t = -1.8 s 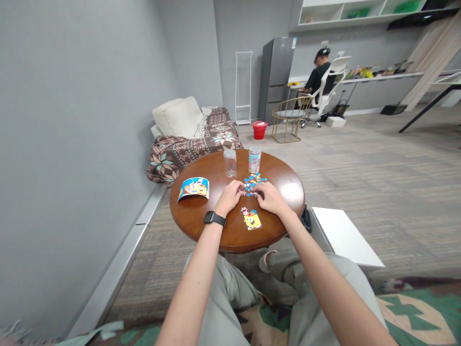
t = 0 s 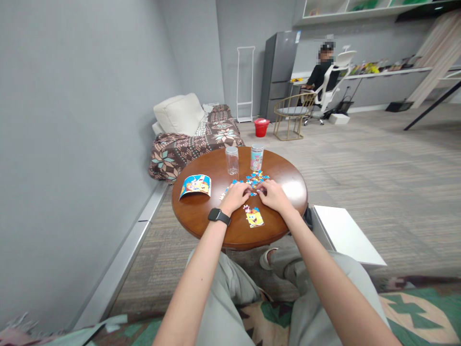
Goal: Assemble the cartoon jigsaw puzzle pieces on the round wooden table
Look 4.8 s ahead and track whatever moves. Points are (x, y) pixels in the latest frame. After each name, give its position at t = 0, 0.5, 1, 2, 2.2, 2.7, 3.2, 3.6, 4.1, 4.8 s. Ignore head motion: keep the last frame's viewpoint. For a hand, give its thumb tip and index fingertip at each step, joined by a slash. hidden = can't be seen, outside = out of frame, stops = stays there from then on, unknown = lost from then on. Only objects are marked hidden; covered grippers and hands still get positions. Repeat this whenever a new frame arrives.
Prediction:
left hand: (248, 194)/(252, 193) (249, 194)/(254, 193) (249, 195)/(255, 192) (248, 193)/(252, 192) (248, 193)/(252, 192) (247, 194)/(251, 191) (247, 194)/(251, 192) (230, 187)/(235, 185) (230, 187)/(236, 194) (233, 186)/(237, 191)
right hand: (260, 191)/(257, 191) (262, 192)/(256, 191) (263, 193)/(256, 191) (261, 193)/(256, 192) (262, 193)/(255, 191) (262, 194)/(255, 191) (261, 191)/(256, 191) (273, 187)/(269, 184) (284, 186)/(280, 183) (278, 186)/(274, 182)

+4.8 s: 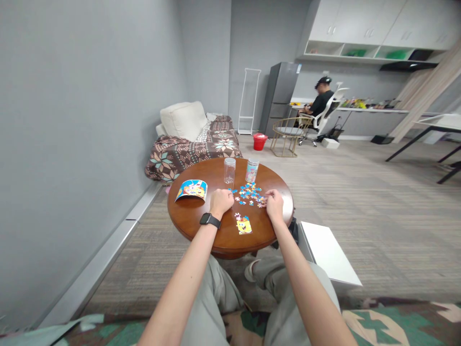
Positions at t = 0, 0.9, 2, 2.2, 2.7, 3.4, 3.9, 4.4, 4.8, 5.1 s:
left hand: (228, 194)/(231, 200) (231, 197)/(231, 201) (230, 195)/(231, 200) (234, 197)/(238, 198) (241, 203)/(243, 202) (239, 203)/(243, 203) (238, 202)/(243, 202) (238, 202)/(242, 205) (241, 200)/(242, 202) (240, 201)/(242, 201)
right hand: (269, 199)/(265, 195) (270, 198)/(266, 195) (268, 199)/(265, 196) (269, 199)/(266, 196) (264, 199)/(262, 195) (262, 198)/(260, 196) stops

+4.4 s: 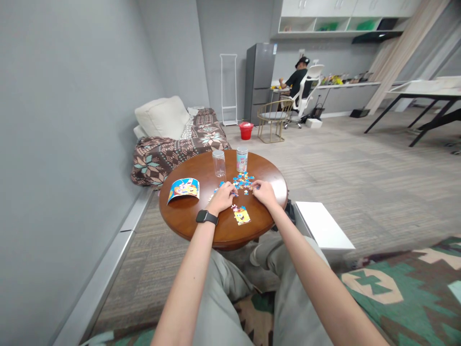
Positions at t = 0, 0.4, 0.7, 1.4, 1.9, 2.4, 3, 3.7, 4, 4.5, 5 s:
right hand: (256, 188)/(250, 188) (255, 186)/(251, 186) (253, 186)/(251, 187) (250, 188)/(248, 188) (252, 189)/(248, 189) (249, 190)/(247, 190) (253, 189)/(247, 189) (253, 189)/(248, 189) (251, 189)/(246, 189) (250, 189)/(247, 189) (246, 194)/(243, 195)

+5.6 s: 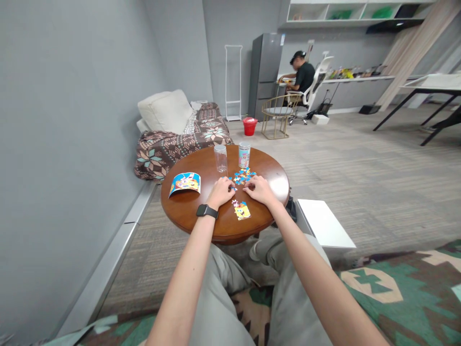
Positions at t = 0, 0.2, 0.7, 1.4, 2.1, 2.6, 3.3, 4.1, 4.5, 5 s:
left hand: (231, 190)/(235, 190) (232, 191)/(235, 191) (232, 191)/(234, 191) (234, 188)/(236, 188) (221, 183)/(225, 182) (214, 184)/(221, 188) (223, 187)/(231, 190) (223, 189)/(230, 191) (221, 185)/(227, 187) (236, 190)/(238, 185)
right hand: (244, 189)/(245, 190) (244, 190)/(245, 189) (247, 191)/(244, 191) (247, 190)/(243, 188) (252, 187)/(244, 185) (259, 181)/(254, 181) (258, 181)/(254, 181) (247, 185)/(243, 185) (252, 185)/(247, 185) (252, 185)/(242, 186)

